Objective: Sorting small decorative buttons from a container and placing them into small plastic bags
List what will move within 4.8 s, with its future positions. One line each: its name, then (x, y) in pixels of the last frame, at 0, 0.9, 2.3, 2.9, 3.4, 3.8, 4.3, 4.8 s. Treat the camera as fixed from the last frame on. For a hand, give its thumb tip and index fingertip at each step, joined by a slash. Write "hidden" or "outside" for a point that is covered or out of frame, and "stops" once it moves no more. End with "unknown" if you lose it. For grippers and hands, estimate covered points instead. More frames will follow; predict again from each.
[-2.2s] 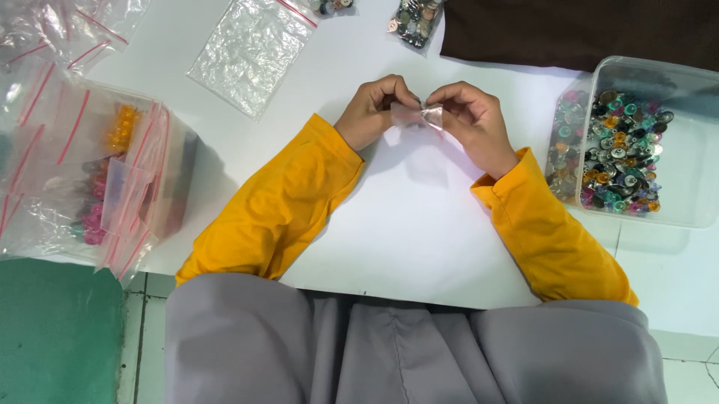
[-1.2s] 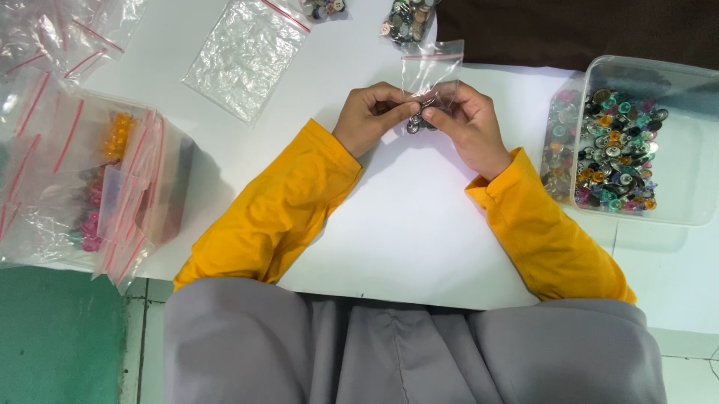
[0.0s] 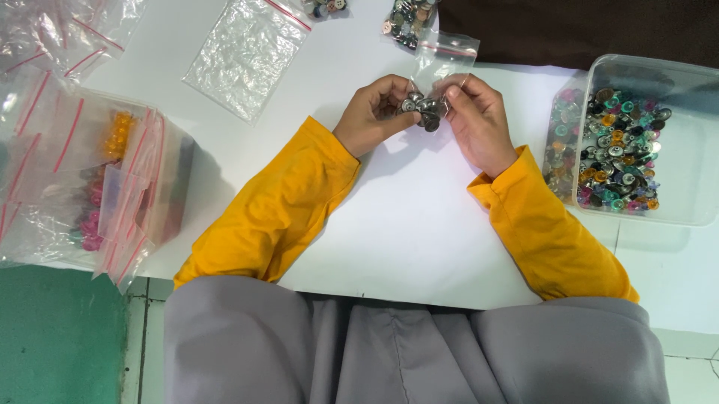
small clear zip bag of dark metallic buttons: (436, 84) (434, 89) (441, 102) (445, 97) (440, 97) (423, 123) (414, 128) (414, 125)
left hand: (419, 116)/(415, 96) (413, 100)/(416, 95) (427, 122)/(416, 95) (423, 113)/(421, 92) (420, 110)/(419, 93) (414, 134)/(416, 126) (411, 96)/(408, 98) (408, 94)/(397, 102)
right hand: (451, 90)/(439, 87) (437, 99)/(437, 96) (431, 103)/(428, 104) (428, 101)/(428, 97) (428, 112)/(430, 99) (434, 106)/(431, 97) (432, 106)/(434, 103) (442, 95)/(451, 103)

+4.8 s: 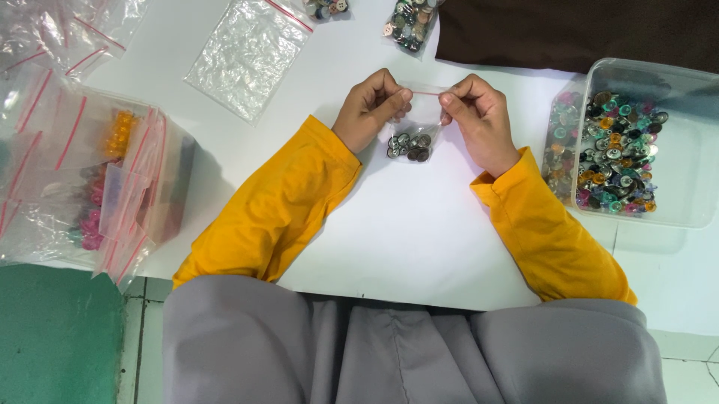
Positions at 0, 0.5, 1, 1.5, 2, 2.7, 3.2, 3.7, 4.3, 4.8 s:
small clear zip bag of dark metallic buttons: (415, 126) (418, 127) (415, 138) (415, 142) (411, 131) (416, 127) (414, 139) (413, 142) (409, 136) (386, 159)
left hand: (408, 95)/(397, 103) (413, 101)/(409, 96) (418, 109)/(414, 111) (419, 110)/(416, 112) (415, 102)/(407, 104) (407, 90)/(397, 103) (419, 109)/(414, 110) (416, 106)/(412, 108) (409, 104)/(399, 115) (399, 165)/(385, 122)
right hand: (442, 96)/(451, 105) (441, 98)/(449, 105) (427, 106)/(434, 110) (427, 111)/(428, 109) (433, 100)/(442, 106) (444, 93)/(450, 107) (426, 109)/(433, 115) (425, 111)/(424, 110) (429, 105)/(442, 113) (383, 160)/(386, 152)

